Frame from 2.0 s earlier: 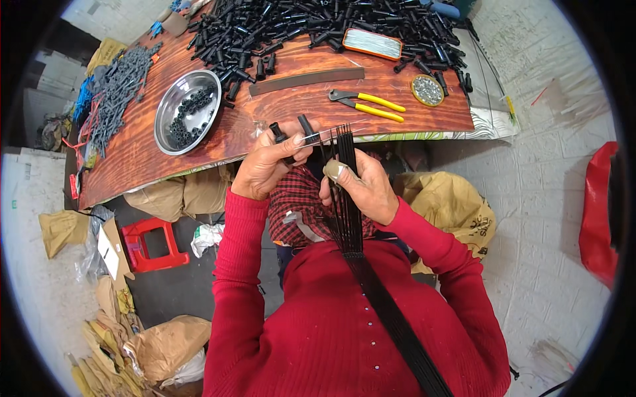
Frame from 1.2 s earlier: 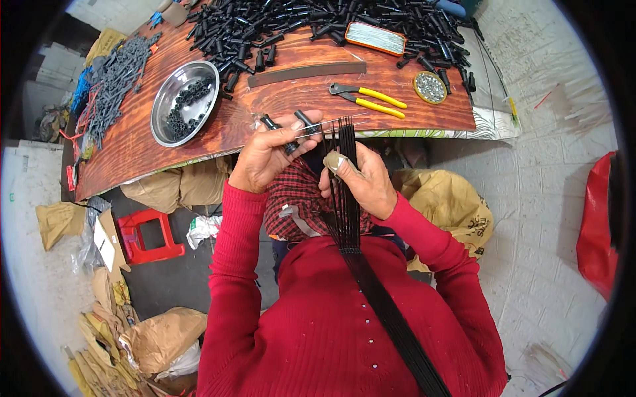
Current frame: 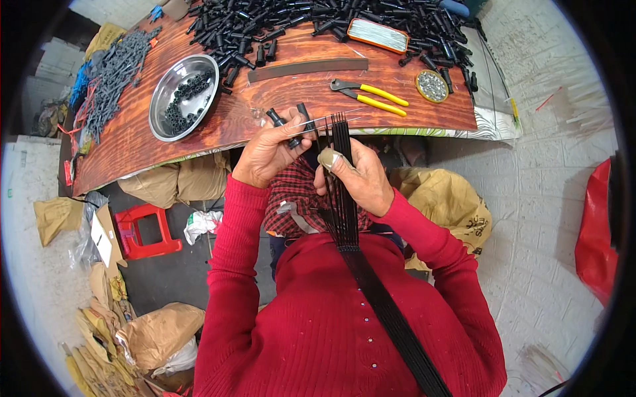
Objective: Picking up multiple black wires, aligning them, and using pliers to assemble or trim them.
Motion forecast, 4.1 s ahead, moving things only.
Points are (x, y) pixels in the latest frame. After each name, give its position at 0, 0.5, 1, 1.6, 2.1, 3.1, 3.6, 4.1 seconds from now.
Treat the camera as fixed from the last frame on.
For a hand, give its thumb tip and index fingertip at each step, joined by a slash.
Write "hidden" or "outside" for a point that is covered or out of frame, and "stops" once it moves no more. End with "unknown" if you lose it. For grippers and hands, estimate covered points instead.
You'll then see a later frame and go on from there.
bundle of black wire ribs: (349, 249) (344, 198) (346, 226) (341, 261) (344, 256) stops
black plastic runner sleeve: (282, 127) (270, 131) (263, 126) (262, 143) (266, 136) (248, 154) (249, 152) (243, 153)
slim black plastic cap: (305, 116) (302, 122) (295, 114) (294, 126) (300, 124) (285, 124) (285, 125) (279, 127)
left hand: (295, 120)/(299, 115) (291, 129)/(296, 117) (283, 125)/(288, 109) (283, 132)/(298, 120) (290, 128)/(301, 118) (286, 140)/(286, 120) (284, 142)/(288, 120) (283, 145)/(281, 124)
right hand: (330, 153)/(321, 155) (329, 157)/(320, 168) (332, 159)/(326, 159) (326, 171)/(320, 170) (321, 163)/(313, 162) (311, 161)/(304, 150) (304, 156)/(292, 157) (306, 155)/(292, 158)

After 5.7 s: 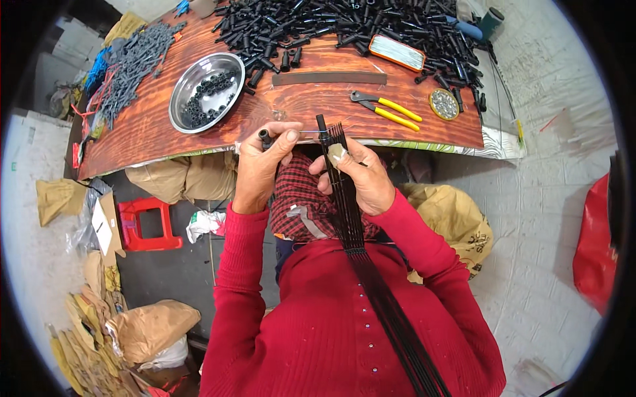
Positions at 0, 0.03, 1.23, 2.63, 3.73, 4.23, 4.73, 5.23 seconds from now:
bundle of black wire ribs: (356, 251) (356, 251) (355, 251) (354, 251) (355, 251) (356, 248) (360, 250) (343, 165)
black plastic runner sleeve: (265, 139) (266, 139) (270, 145) (280, 115) (281, 125) (278, 124) (280, 130) (322, 69)
left hand: (294, 133)/(298, 126) (295, 133)/(299, 128) (299, 145)/(298, 138) (276, 121)/(286, 97) (284, 132)/(286, 103) (288, 148)/(281, 105) (287, 152)/(290, 114) (281, 141)/(267, 105)
right hand: (338, 150)/(322, 145) (338, 150)/(321, 145) (338, 150)/(321, 142) (312, 159)/(296, 157) (312, 159)/(298, 158) (310, 159)/(296, 157) (312, 163)/(296, 159) (332, 100)/(322, 95)

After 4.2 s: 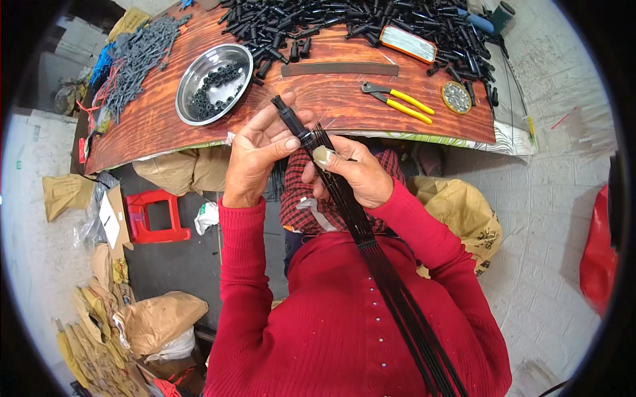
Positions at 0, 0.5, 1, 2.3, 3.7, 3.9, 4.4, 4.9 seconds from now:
bundle of black wire ribs: (367, 244) (371, 246) (354, 158) (297, 122) (298, 128) stops
black plastic runner sleeve: (288, 116) (291, 121) (333, 59) (274, 53) (271, 52) (271, 53) (273, 54) (272, 60)
left hand: (299, 140)/(291, 96) (297, 145)/(300, 106) (291, 133)/(276, 96) (284, 72)/(280, 60) (278, 75)/(270, 65) (278, 76)/(270, 64) (280, 74)/(274, 61) (279, 79)/(273, 62)
right hand: (322, 152)/(307, 149) (324, 157)/(306, 152) (343, 91)/(333, 86) (301, 95)/(307, 75) (300, 87)/(297, 88) (299, 88)/(296, 89) (300, 87)/(299, 88) (297, 96)/(300, 95)

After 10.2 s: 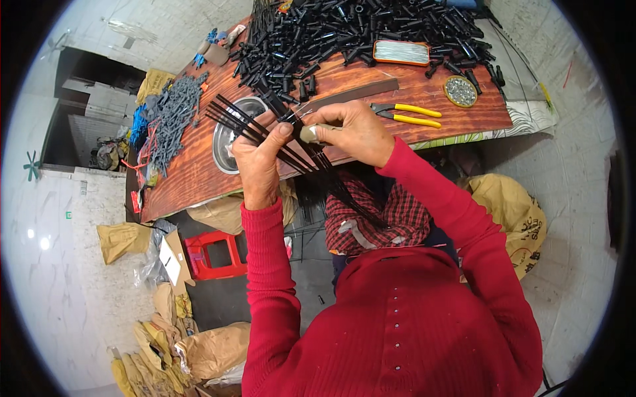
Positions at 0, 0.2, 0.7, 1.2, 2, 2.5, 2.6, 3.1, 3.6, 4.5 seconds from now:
right hand: (310, 131)/(305, 124) (312, 131)/(307, 125) (314, 138)/(308, 126) (314, 135)/(302, 122) (311, 135)/(307, 129) (308, 140)/(311, 137) (308, 141)/(311, 137) (317, 137)/(326, 124) (315, 134)/(310, 118) (317, 141)/(319, 128)

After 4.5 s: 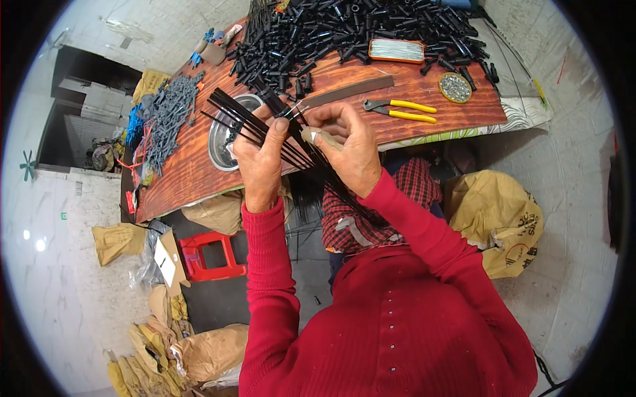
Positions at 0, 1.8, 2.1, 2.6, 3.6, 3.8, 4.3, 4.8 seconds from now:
bundle of black wire ribs: (309, 163) (311, 161) (314, 158) (313, 158) (313, 156) (317, 152) stops
black plastic runner sleeve: (274, 103) (282, 106) (284, 104) (283, 103) (288, 101) (295, 95) (291, 92) (291, 91)
left hand: (285, 117)/(279, 103) (302, 127)/(288, 97) (303, 128)/(290, 100) (306, 125)/(294, 100) (308, 127)/(296, 96) (315, 127)/(302, 94) (309, 124)/(299, 93) (307, 119)/(300, 94)

